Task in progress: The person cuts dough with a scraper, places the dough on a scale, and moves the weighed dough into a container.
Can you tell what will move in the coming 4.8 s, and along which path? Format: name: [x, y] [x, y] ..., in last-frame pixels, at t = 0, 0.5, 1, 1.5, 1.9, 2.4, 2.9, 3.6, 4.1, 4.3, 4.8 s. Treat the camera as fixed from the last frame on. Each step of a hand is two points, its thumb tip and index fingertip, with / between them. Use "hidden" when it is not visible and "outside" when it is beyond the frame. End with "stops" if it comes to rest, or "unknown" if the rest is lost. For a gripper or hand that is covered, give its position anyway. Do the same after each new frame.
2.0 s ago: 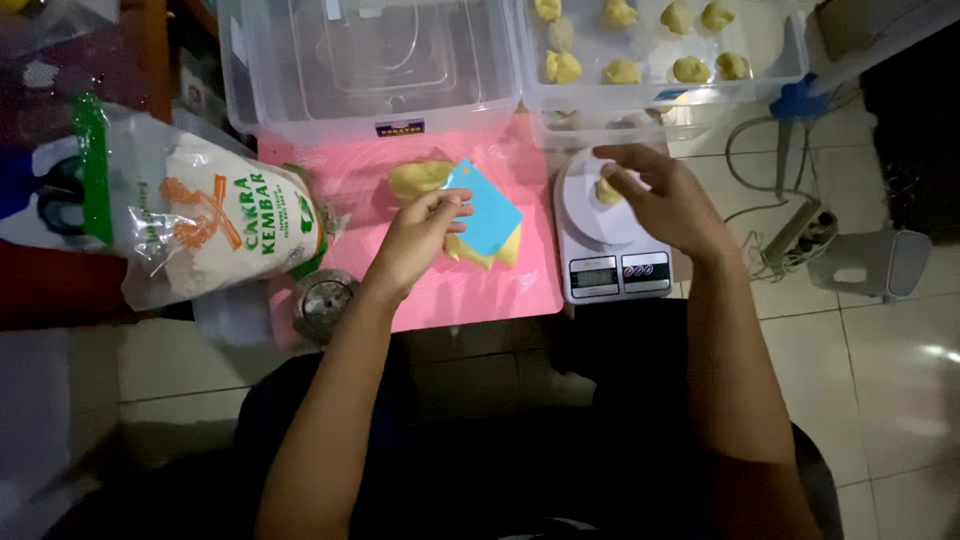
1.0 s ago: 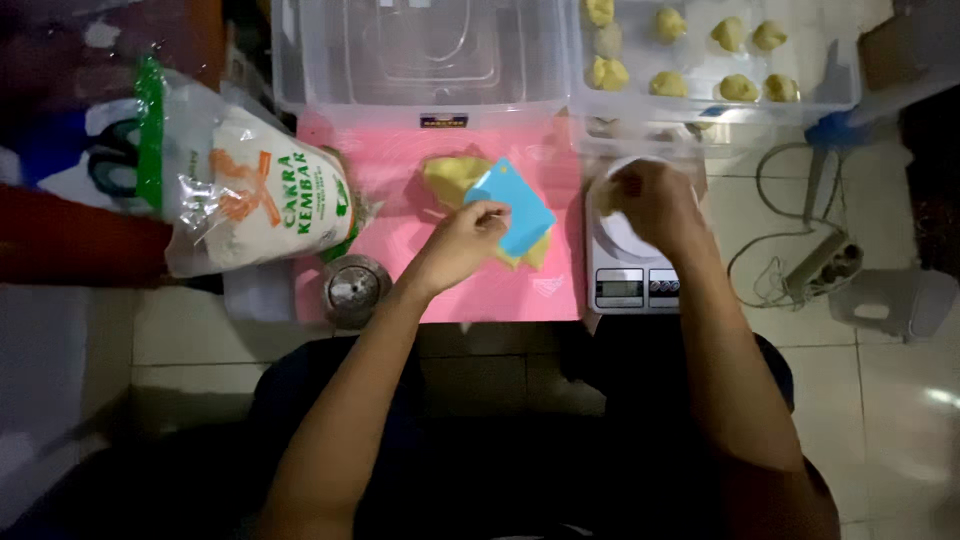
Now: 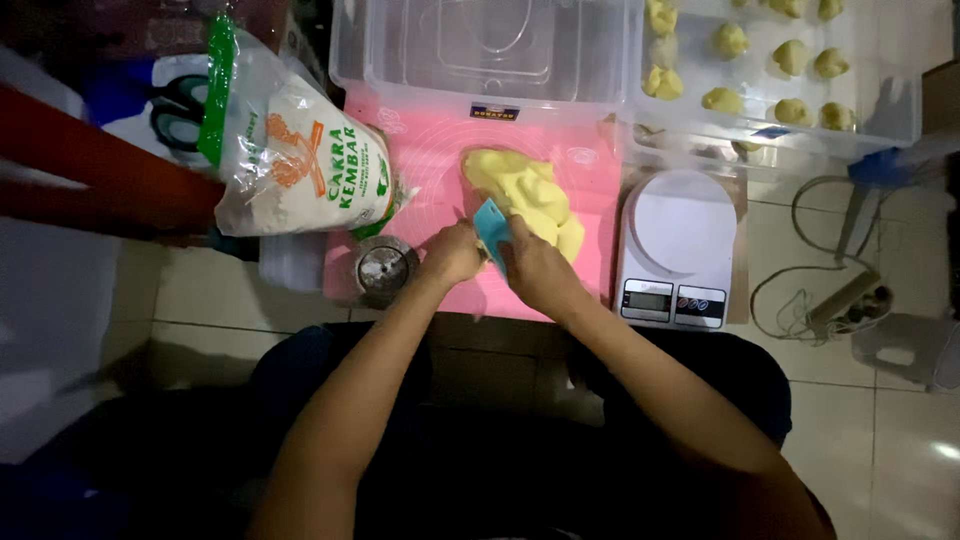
blue dough scraper: [492, 231] [475, 222] [557, 194] [569, 197] [569, 197] [569, 197] [569, 197] [569, 197] [556, 190] [548, 195] [494, 231]
small yellow dough piece: [480, 247] [488, 221] [499, 183] [635, 196] [666, 205] [721, 220] [721, 220] [654, 208] [474, 244] stops
left hand: [482, 255]/[469, 238] [476, 257]/[474, 244] [496, 196]/[484, 163] [548, 217]/[544, 185] [552, 210]/[551, 199] [533, 208]/[529, 193] [518, 211]/[513, 202] [532, 229]/[523, 210] [472, 255]/[473, 238] [474, 251]/[464, 232] [481, 252]/[468, 232]
right hand: [502, 248]/[508, 235] [489, 257]/[493, 236] [560, 196]/[591, 177] [631, 203]/[636, 169] [670, 219]/[690, 194] [828, 155]/[782, 142] [717, 164]/[706, 154] [648, 213]/[655, 203] [553, 194]/[585, 170] [549, 202]/[570, 190] [500, 247]/[507, 230]

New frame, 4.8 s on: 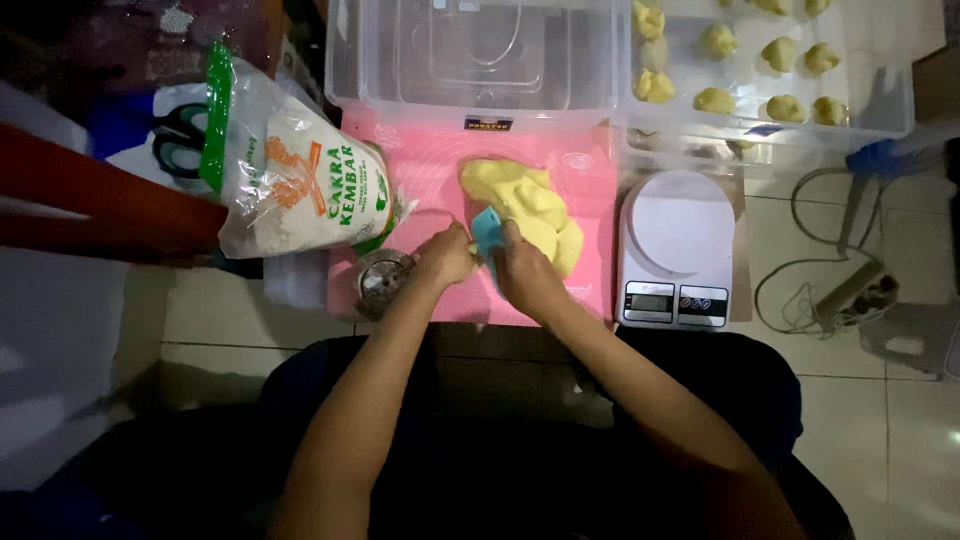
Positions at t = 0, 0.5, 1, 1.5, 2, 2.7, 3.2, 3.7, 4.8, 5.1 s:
blue dough scraper: [489, 237] [477, 231] [541, 211] stops
small yellow dough piece: [473, 251] [468, 256] [511, 199] [685, 212] [690, 213] [690, 213] [690, 213] [685, 189] [412, 76] [412, 76]
left hand: [477, 258]/[463, 239] [471, 264]/[462, 240] [506, 210]/[503, 182] [542, 217]/[528, 196] [532, 217]/[535, 201] [523, 211]/[525, 193] [513, 210]/[507, 200] [506, 248]/[504, 243] [485, 254]/[489, 250] [474, 261]/[479, 253]
right hand: [495, 253]/[501, 235] [488, 255]/[490, 221] [538, 197]/[557, 168] [684, 201]/[689, 190] [719, 215]/[707, 194] [722, 207]/[714, 193] [698, 206]/[719, 186] [678, 188]/[681, 169] [524, 135]/[529, 152] [540, 211]/[565, 188]

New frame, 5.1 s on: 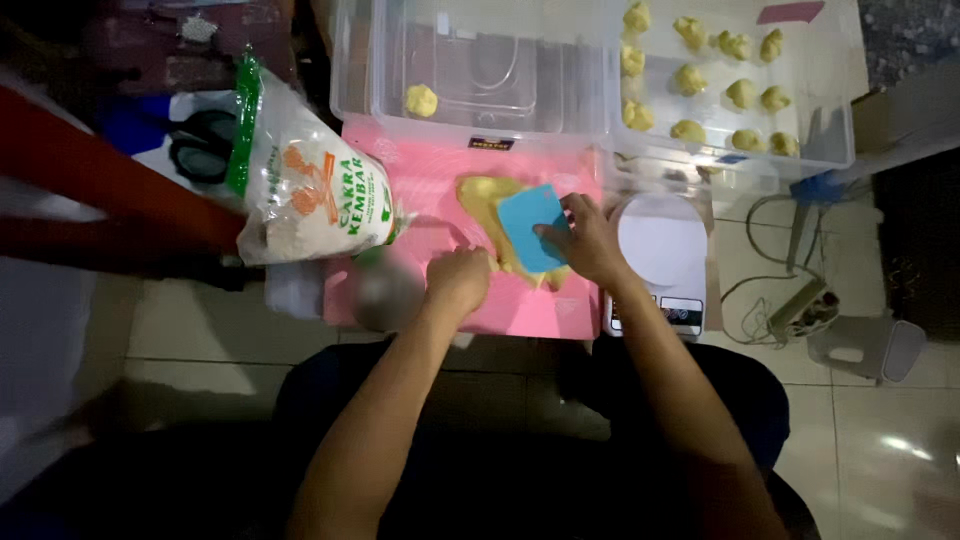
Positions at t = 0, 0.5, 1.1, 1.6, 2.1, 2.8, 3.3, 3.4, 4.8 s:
blue dough scraper: [534, 228] [512, 246] [486, 227] [541, 243] [554, 233] stops
small yellow dough piece: hidden hidden hidden [491, 224] [555, 250] [554, 238] [667, 223] [664, 234] [687, 235]
left hand: [473, 278]/[476, 270] [492, 268]/[476, 250] [494, 264]/[480, 233] [487, 226]/[482, 205] [554, 244]/[541, 194] [555, 223]/[542, 216] [551, 210]/[535, 208] [553, 215]/[543, 211] [534, 202]/[535, 197]
right hand: [538, 231]/[560, 209] [526, 256]/[526, 240] [496, 249]/[501, 228] [550, 254]/[559, 237] [558, 240]/[554, 216] [557, 251]/[570, 212] [657, 226]/[666, 217] [661, 235]/[667, 231] [764, 190]/[753, 183]

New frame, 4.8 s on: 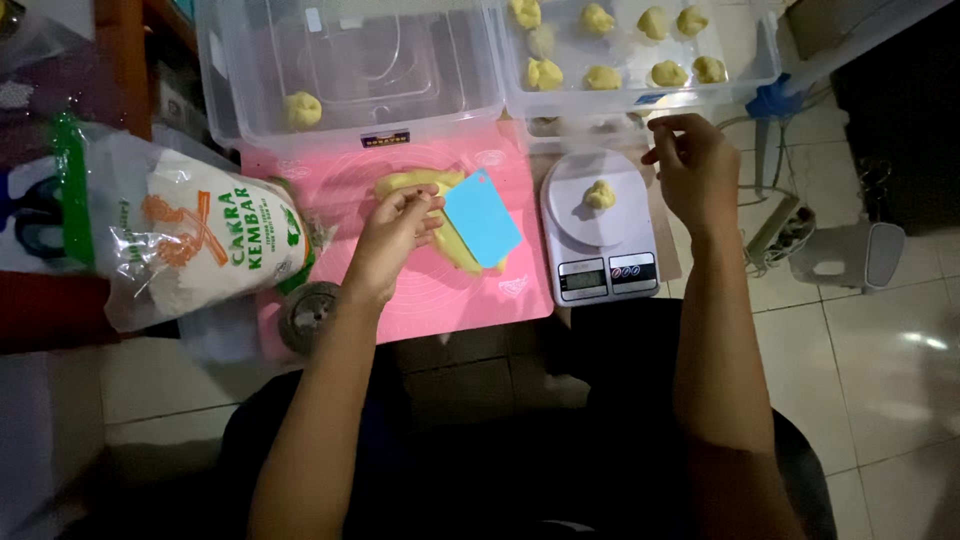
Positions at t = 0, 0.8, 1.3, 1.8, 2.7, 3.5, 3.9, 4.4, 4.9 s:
blue dough scraper: [482, 218] [482, 218] [482, 218] [482, 218] [414, 215] [431, 224] [440, 247] [469, 219] [466, 203]
small yellow dough piece: [600, 195] [600, 179] [371, 96] [385, 99] stops
small yellow dough piece: hidden hidden hidden hidden hidden [436, 270] [428, 272] [421, 250] [435, 205]
left hand: [427, 196]/[433, 189] [430, 231]/[421, 230] [392, 257]/[375, 246] [433, 260]/[420, 248] [413, 263]/[416, 263] [429, 267]/[406, 237] [425, 265]/[419, 253] [418, 258]/[423, 234] [411, 195]/[415, 160]
right hand: [663, 131]/[653, 126] [603, 191]/[602, 189] [370, 79]/[361, 61] [372, 80]/[365, 77] [432, 230]/[423, 215] [437, 227]/[440, 218] [447, 274]/[448, 247] [463, 216]/[474, 205] [477, 180]/[443, 197]

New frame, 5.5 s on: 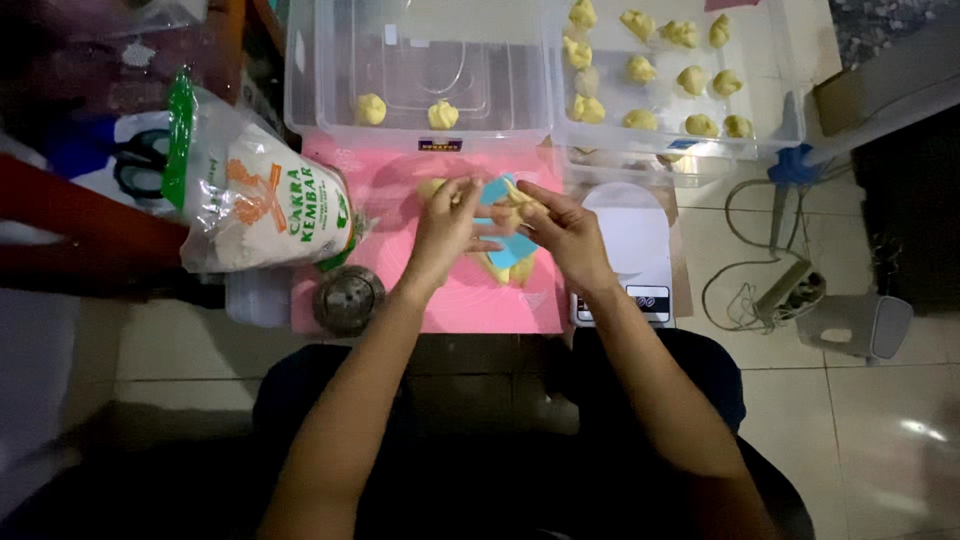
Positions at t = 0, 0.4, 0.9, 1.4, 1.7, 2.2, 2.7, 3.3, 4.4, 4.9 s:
blue dough scraper: [506, 225] [506, 225] [506, 225] [506, 225] [506, 225] [506, 225] [506, 225] [506, 225] [454, 255] [497, 213]
small yellow dough piece: [521, 206] [522, 222] [617, 215] [630, 218] [630, 218] [630, 218] [623, 224] [467, 231] hidden [462, 214]
left hand: [477, 175]/[476, 176] [515, 196]/[533, 202] [485, 184]/[503, 203] [498, 194]/[510, 199] [482, 189]/[491, 187] [477, 184]/[484, 181] [477, 186]/[482, 185] [488, 239]/[478, 244] [458, 241]/[444, 241] [467, 214]/[453, 187]
right hand: [526, 208]/[524, 180] [521, 216]/[519, 186] [615, 208]/[616, 191] [667, 168]/[670, 152] [689, 155]/[677, 152] [661, 167]/[655, 160] [621, 208]/[625, 190] [488, 244]/[492, 220] [464, 271]/[463, 252] [510, 213]/[528, 193]

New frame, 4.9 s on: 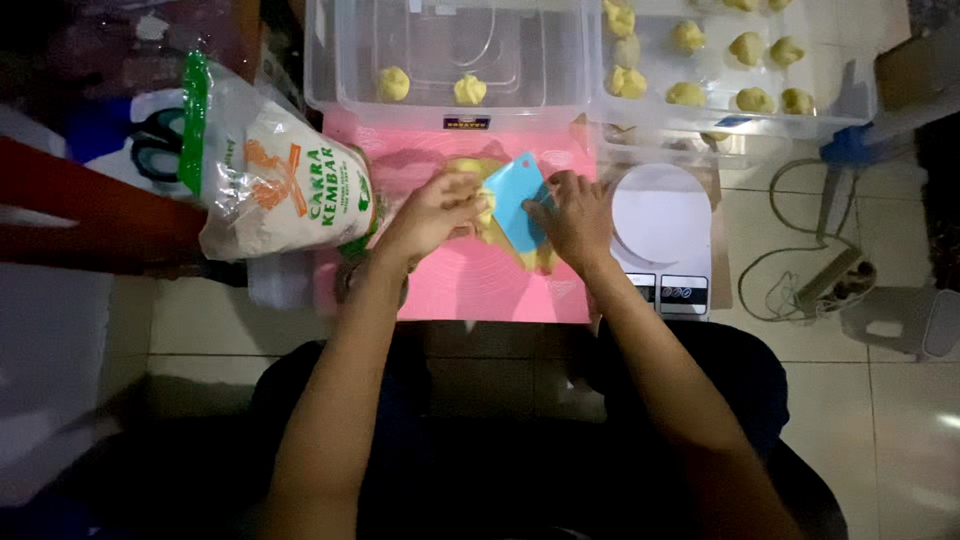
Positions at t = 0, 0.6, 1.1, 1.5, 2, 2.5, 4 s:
blue dough scraper: [519, 201] [528, 203] [526, 202] [501, 217] [502, 236] [483, 243] [518, 212]
small yellow dough piece: [482, 204] [653, 203] [663, 209] [663, 209] [663, 209] [663, 209] [671, 204]
left hand: [486, 204]/[472, 174] [508, 177]/[500, 189] [481, 232]/[467, 231] [495, 241]/[482, 234] [476, 256]/[477, 240] [468, 258]/[461, 234] [469, 257]/[470, 245]
right hand: [532, 202]/[552, 180] [651, 206]/[650, 178] [555, 208]/[574, 161] [518, 244]/[516, 223] [520, 257]/[519, 235] [509, 267]/[502, 243] [664, 194]/[662, 190]

